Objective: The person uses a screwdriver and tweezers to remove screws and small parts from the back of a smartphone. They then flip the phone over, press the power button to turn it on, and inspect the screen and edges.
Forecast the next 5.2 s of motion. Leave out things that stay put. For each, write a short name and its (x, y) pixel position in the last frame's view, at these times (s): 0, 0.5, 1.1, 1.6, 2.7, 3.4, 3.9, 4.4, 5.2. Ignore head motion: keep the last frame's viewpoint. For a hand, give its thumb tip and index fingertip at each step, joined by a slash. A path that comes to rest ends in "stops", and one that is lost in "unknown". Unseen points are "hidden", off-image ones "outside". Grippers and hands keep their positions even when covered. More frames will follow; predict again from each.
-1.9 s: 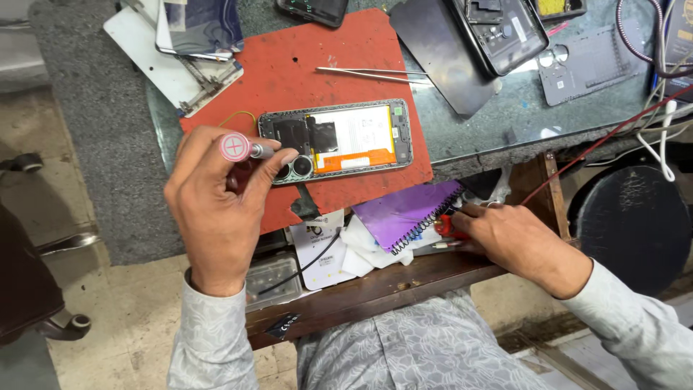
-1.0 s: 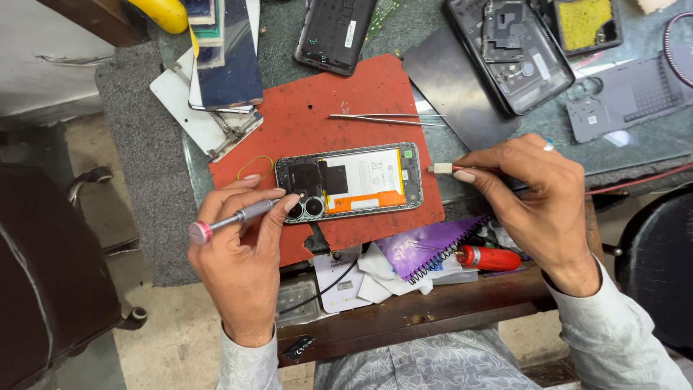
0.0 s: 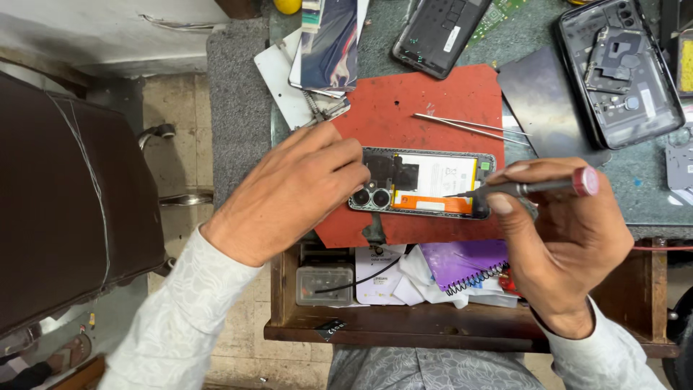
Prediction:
precision screwdriver with pink cap: (522, 188) (565, 193) (572, 192) (373, 170) hidden hidden (324, 192) (349, 194) (475, 201)
left hand: (349, 191)/(357, 177) (360, 180)/(355, 181) (352, 174)/(345, 164) (314, 188)/(312, 158) (327, 198)/(309, 169) (326, 202)/(314, 178) (311, 204)/(312, 184) (328, 212)/(323, 201) (339, 195)/(339, 193)
right hand: (499, 192)/(526, 172) (536, 189)/(564, 184) (536, 190)/(573, 183) (376, 177)/(363, 136) (311, 203)/(267, 166) (319, 228)/(278, 202) (342, 199)/(296, 161) (364, 199)/(335, 153) (467, 203)/(503, 158)

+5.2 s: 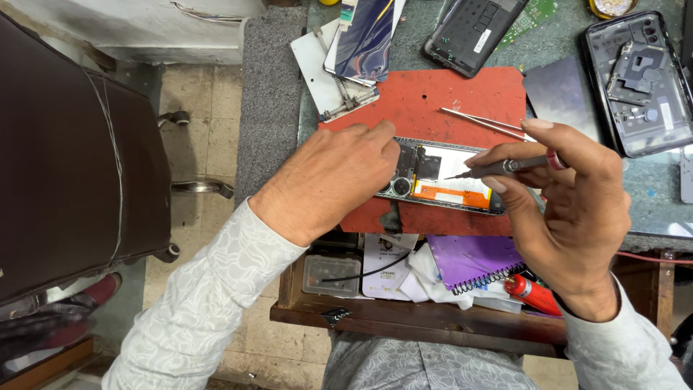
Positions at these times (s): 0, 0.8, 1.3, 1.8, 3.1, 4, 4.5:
precision screwdriver with pink cap: (507, 167) (585, 184) (531, 187) (515, 192) hidden (371, 206) (370, 203)
left hand: (365, 166)/(366, 164) (453, 44)/(447, 37) (442, 50)/(433, 41) (448, 41)/(435, 35) (344, 206)/(350, 181) (367, 211)/(362, 177) (352, 206)/(367, 181)
right hand: (496, 173)/(541, 121) (561, 187)/(642, 152) (517, 192)/(589, 150) (500, 193)/(570, 156) (362, 194)/(349, 172) (372, 203)/(332, 178) (397, 207)/(345, 180)

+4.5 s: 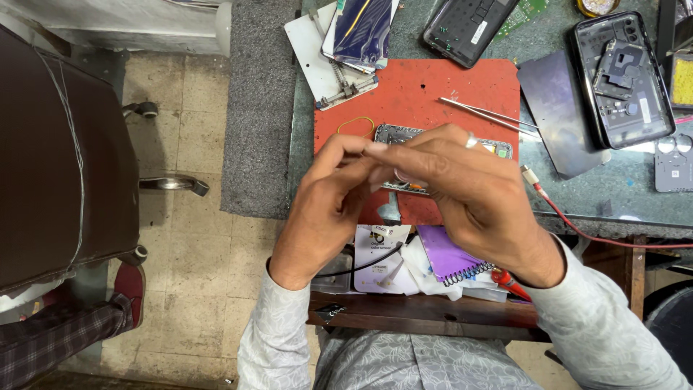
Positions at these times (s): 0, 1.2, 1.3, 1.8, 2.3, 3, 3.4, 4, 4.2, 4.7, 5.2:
precision screwdriver with pink cap: (403, 177) (418, 166) (420, 166) (383, 186) (342, 180) (343, 185) (342, 184) (342, 181) (344, 180) (347, 179) (373, 190)
metal tweezers: (488, 115) (488, 115) (488, 115) (488, 115) (482, 116) (506, 223) (438, 224) (435, 221) (432, 222) (411, 204) (401, 198)
left hand: (370, 186)/(389, 158) (383, 200)/(377, 174) (382, 200)/(379, 172) (379, 200)/(374, 187) (361, 206)/(356, 193) (355, 207)/(349, 200) (354, 204)/(347, 198) (356, 201)/(349, 196) (359, 200)/(350, 194) (359, 199)/(350, 195) (376, 204)/(367, 193)
right hand: (426, 183)/(382, 150) (418, 178)/(419, 128) (420, 176)/(425, 126) (522, 129)/(509, 97) (531, 129)/(514, 108) (457, 205)/(465, 192) (413, 206)/(418, 191) (415, 208)/(418, 194) (414, 210)/(413, 196) (414, 211)/(416, 195) (421, 219)/(413, 207)

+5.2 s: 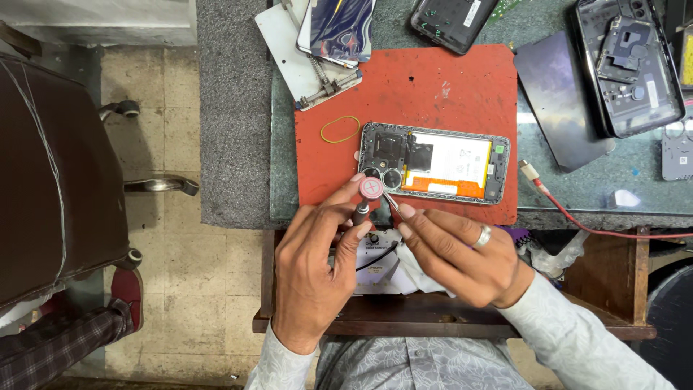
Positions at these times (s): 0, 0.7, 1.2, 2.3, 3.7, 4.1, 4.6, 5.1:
precision screwdriver with pink cap: (364, 206) (326, 210) (326, 207) (332, 196) hidden (345, 186) (354, 189) (363, 193)
metal tweezers: (396, 208) (525, 46) (510, 76) (478, 95) stops
left hand: (368, 221)/(357, 209) (341, 223)/(338, 217) (341, 223)/(338, 218) (346, 221)/(341, 203) (369, 212)/(346, 180) (346, 201)/(348, 176) (356, 209)/(349, 180) (362, 205)/(347, 179)
right hand: (419, 234)/(409, 222) (495, 37)/(500, 33) (482, 68)/(492, 61) (503, 111)/(513, 88) (374, 191)/(330, 161) (384, 192)/(332, 156) (378, 199)/(328, 174) (388, 197)/(336, 174)

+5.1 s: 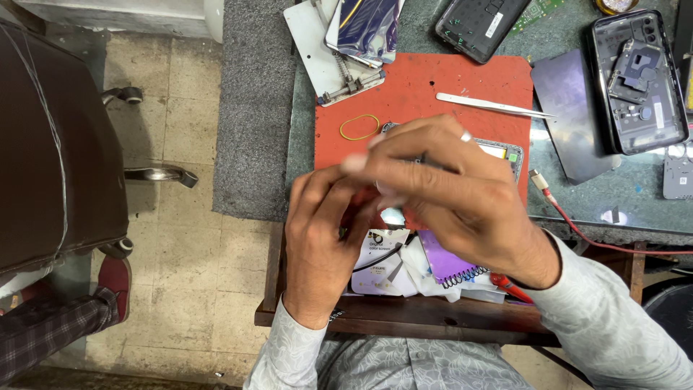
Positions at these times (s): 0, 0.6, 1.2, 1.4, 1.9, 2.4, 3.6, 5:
precision screwdriver with pink cap: (386, 186) (410, 171) (434, 156) (498, 149) (576, 168) (574, 179) (569, 185) (437, 137)
left hand: (376, 201)/(364, 174) (379, 202)/(369, 171) (374, 195)/(371, 178) (381, 195)/(377, 182) (413, 191)/(404, 182) (413, 194)/(403, 186) (412, 196)/(405, 184) (471, 7)/(462, 1)
right hand: (406, 193)/(364, 166) (401, 198)/(368, 149) (441, 162)/(442, 108) (492, 156)/(541, 102) (562, 173)/(629, 128) (563, 186)/(628, 134) (555, 194)/(613, 148) (436, 150)/(443, 96)

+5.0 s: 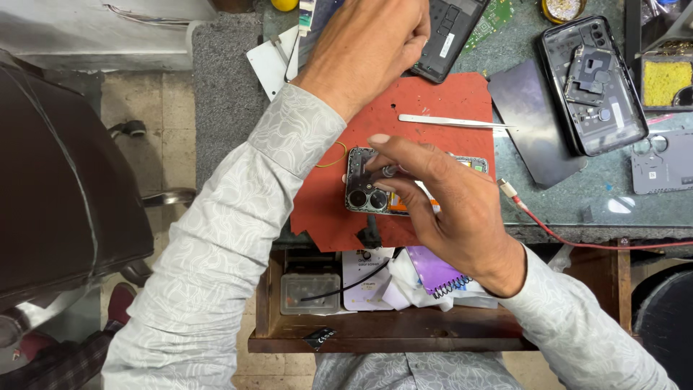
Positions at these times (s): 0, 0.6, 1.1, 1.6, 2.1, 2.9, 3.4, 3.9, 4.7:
precision screwdriver with pink cap: (386, 171) (399, 166) (372, 175) (343, 184) (352, 197) (367, 153) (353, 150) (336, 157) (341, 162)
left hand: (417, 37)/(407, 33) (402, 44)/(394, 37) (309, 180)/(304, 170) (323, 198)/(328, 183) (316, 203)/(328, 179) (323, 202)/(322, 185) (325, 193)/(324, 177) (339, 175)/(340, 147) (355, 179)/(341, 150)
right hand: (390, 181)/(381, 137) (410, 169)/(409, 120) (379, 181)/(365, 136) (377, 186)/(322, 165) (364, 188)/(319, 173) (375, 161)/(351, 118) (350, 162)/(328, 132) (354, 168)/(314, 145) (364, 177)/(318, 147)

